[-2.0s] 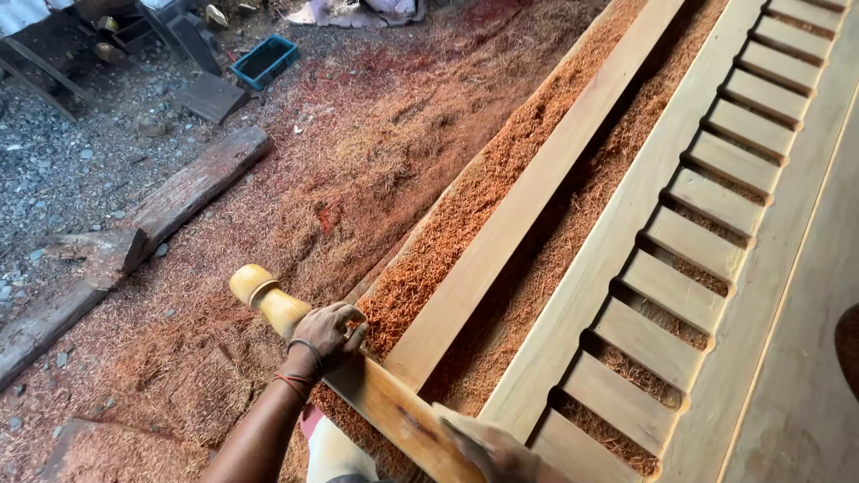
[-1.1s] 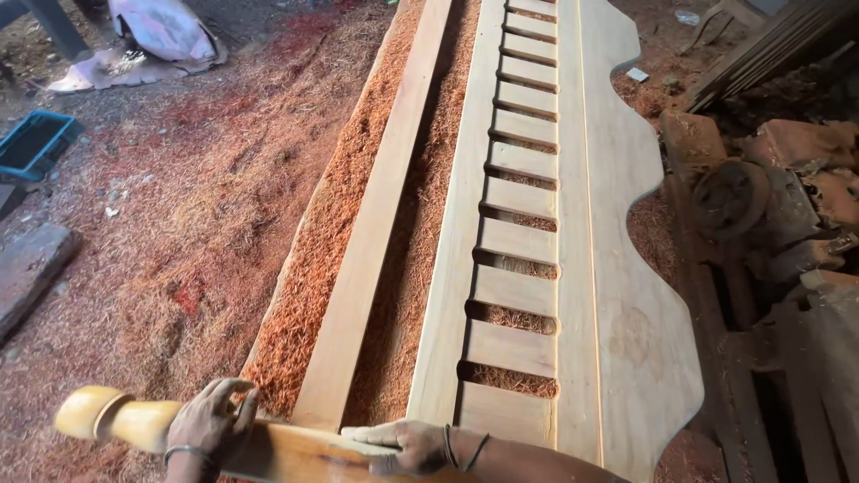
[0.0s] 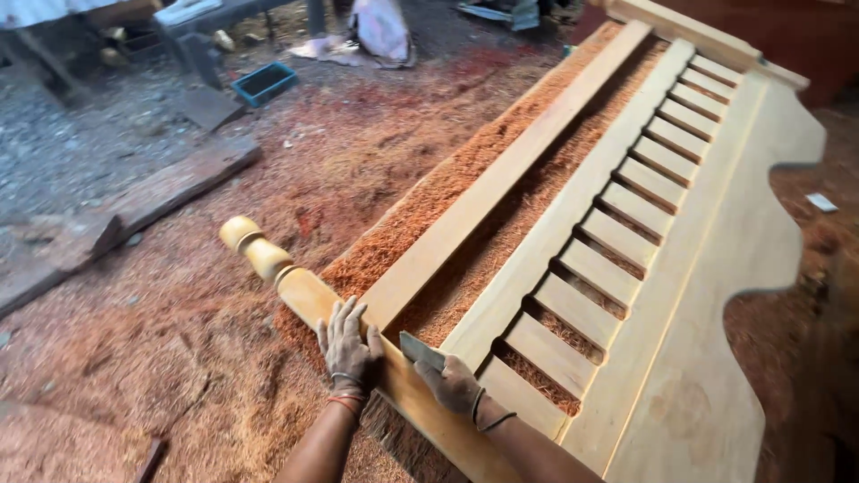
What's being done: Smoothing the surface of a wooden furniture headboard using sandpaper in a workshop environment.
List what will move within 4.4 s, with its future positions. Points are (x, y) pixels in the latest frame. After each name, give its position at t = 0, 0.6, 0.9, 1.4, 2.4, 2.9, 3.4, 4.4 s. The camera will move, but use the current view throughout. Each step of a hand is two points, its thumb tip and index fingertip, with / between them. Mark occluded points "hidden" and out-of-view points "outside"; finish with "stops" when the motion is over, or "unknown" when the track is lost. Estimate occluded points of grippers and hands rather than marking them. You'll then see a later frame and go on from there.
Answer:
folded piece of sandpaper: (421, 353) (481, 423) (447, 413) (535, 471) (394, 365) (507, 434) (518, 446) (527, 446)
left hand: (373, 327)/(360, 304) (374, 328)/(365, 312) (376, 327)/(372, 312) (378, 323)/(375, 309) (376, 321)/(373, 306) (374, 323)/(373, 312) stops
right hand: (417, 366)/(413, 359) (479, 426)/(464, 415) (467, 424)/(439, 396) (528, 473)/(501, 440) (408, 376)/(388, 370) (516, 442)/(495, 422) (522, 455)/(504, 440) (523, 446)/(507, 432)

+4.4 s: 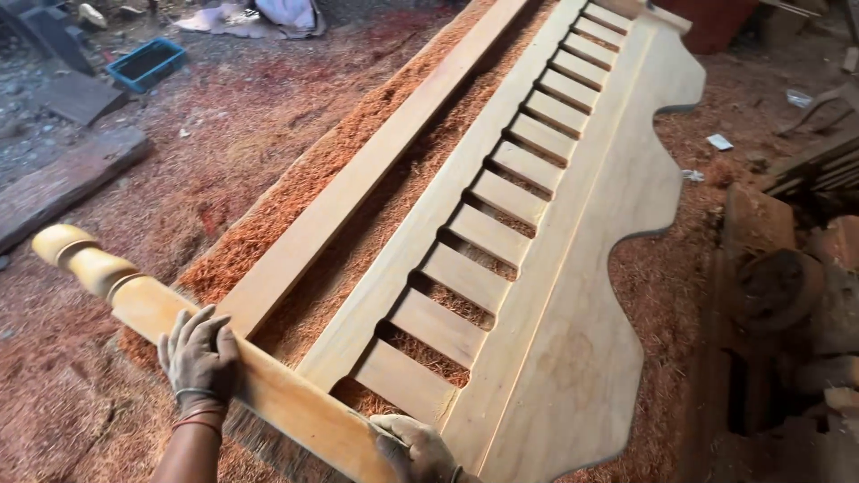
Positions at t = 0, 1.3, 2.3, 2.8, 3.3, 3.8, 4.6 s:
folded piece of sandpaper: (389, 433) (382, 421) (390, 428) (424, 456) (421, 451) (417, 441) (349, 411)
right hand: (378, 435)/(372, 421) (385, 430)/(378, 424) (384, 431)/(370, 418) (421, 464)/(404, 438) (412, 453)/(393, 436) (401, 445)/(386, 443) (352, 421)/(343, 421)

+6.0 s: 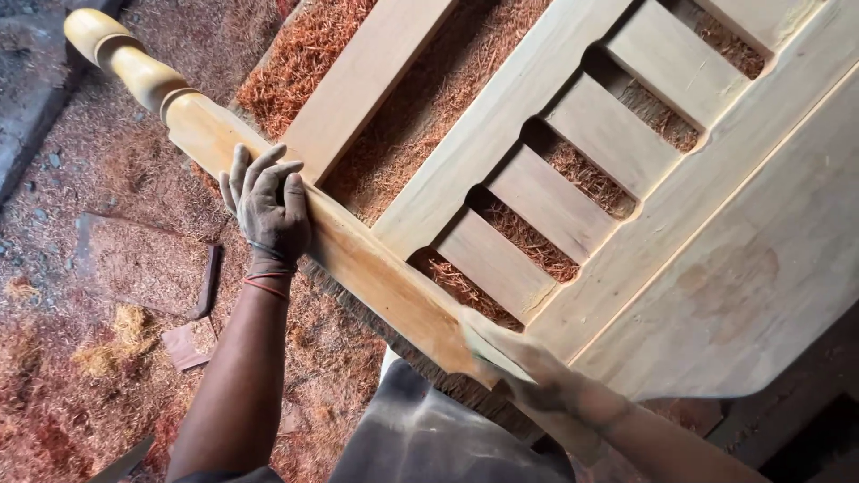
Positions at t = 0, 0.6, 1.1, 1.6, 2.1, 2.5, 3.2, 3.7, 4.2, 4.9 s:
folded piece of sandpaper: (494, 354) (447, 307) (455, 312) (469, 323) (452, 309) (469, 324) (457, 309) (457, 307) (441, 298) (465, 332)
right hand: (485, 365)/(466, 328) (449, 321)/(435, 308) (462, 327)/(445, 308) (474, 339)/(455, 319) (454, 325)/(443, 305) (476, 334)/(453, 310) (460, 329)/(448, 311) (455, 325)/(438, 301) (456, 324)/(441, 312) (459, 357)/(450, 312)

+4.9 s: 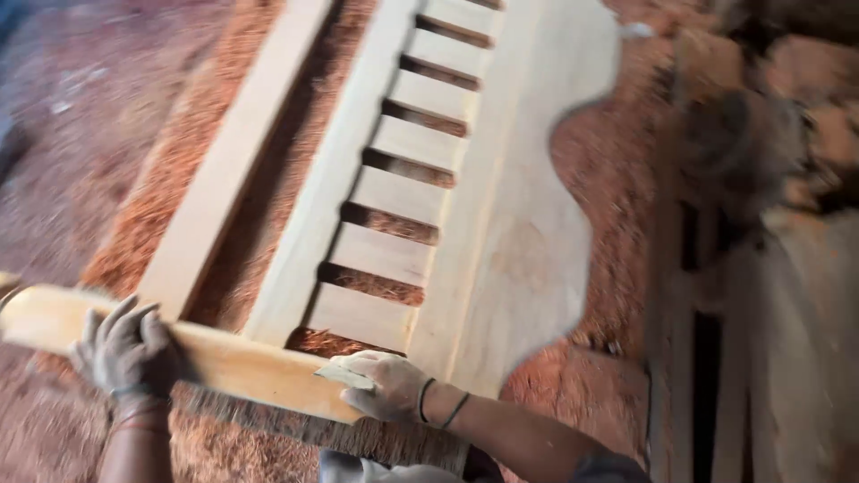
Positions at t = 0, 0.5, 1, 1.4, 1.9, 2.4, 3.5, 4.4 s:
folded piece of sandpaper: (345, 376) (361, 373) (364, 371) (342, 383) (324, 366) (322, 364) (330, 364) (321, 361)
right hand: (346, 398)/(328, 366) (347, 390)/(349, 361) (354, 377)/(348, 362) (358, 397)/(334, 369) (353, 377)/(328, 366) (362, 408)/(324, 342) (348, 381)/(329, 353) (359, 412)/(312, 348)

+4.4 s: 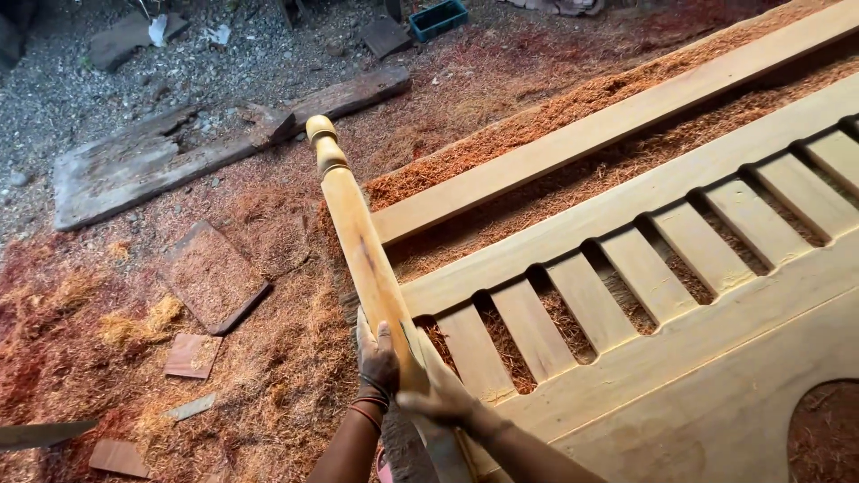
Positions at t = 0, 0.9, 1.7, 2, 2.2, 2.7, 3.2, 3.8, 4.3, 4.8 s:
folded piece of sandpaper: (415, 347) (440, 411) (408, 337) (439, 404) (414, 352) (412, 353) (406, 343) (421, 368) (427, 377) (427, 394)
right hand: (402, 405)/(418, 334) (427, 468)/(443, 382) (394, 397)/(419, 328) (427, 467)/(444, 376) (400, 407)/(428, 337) (393, 402)/(422, 335) (392, 379)/(418, 334) (418, 379)/(418, 357) (429, 408)/(421, 390) (431, 423)/(425, 419)

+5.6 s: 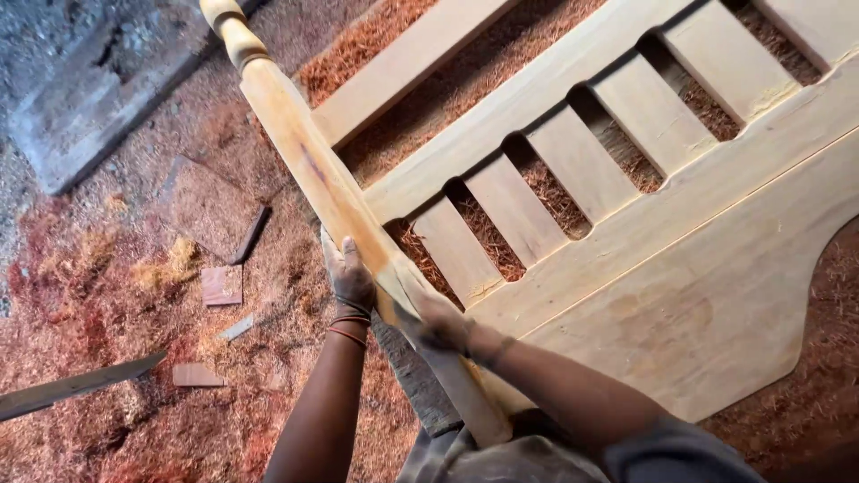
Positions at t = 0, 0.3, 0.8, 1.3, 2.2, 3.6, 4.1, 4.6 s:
folded piece of sandpaper: (399, 291) (420, 322) (407, 294) (404, 294) (454, 396) (456, 329) (442, 327) (436, 342)
right hand: (402, 313)/(402, 270) (411, 328)/(406, 290) (389, 287)/(388, 256) (426, 315)/(408, 281) (454, 427)/(432, 392) (462, 349)/(456, 323) (461, 361)/(450, 329) (458, 381)/(453, 359)

